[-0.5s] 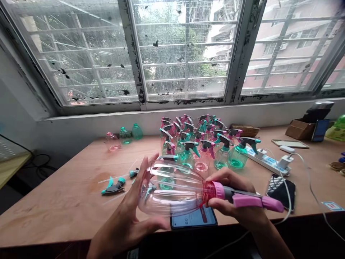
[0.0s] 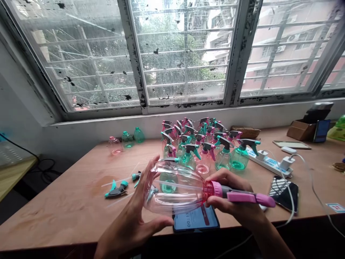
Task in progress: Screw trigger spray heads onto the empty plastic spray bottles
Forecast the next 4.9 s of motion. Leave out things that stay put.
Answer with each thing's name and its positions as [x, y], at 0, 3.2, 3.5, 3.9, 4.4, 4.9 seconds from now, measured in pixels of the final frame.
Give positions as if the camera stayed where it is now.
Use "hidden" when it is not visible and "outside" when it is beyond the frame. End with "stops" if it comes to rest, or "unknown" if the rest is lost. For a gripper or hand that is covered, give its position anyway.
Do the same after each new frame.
clear pink plastic bottle: [177, 188] [174, 195] [174, 200] [175, 195] [176, 190] [176, 188]
pink and grey trigger spray head: [240, 196] [237, 194] [237, 195] [241, 202] [246, 219] [237, 192]

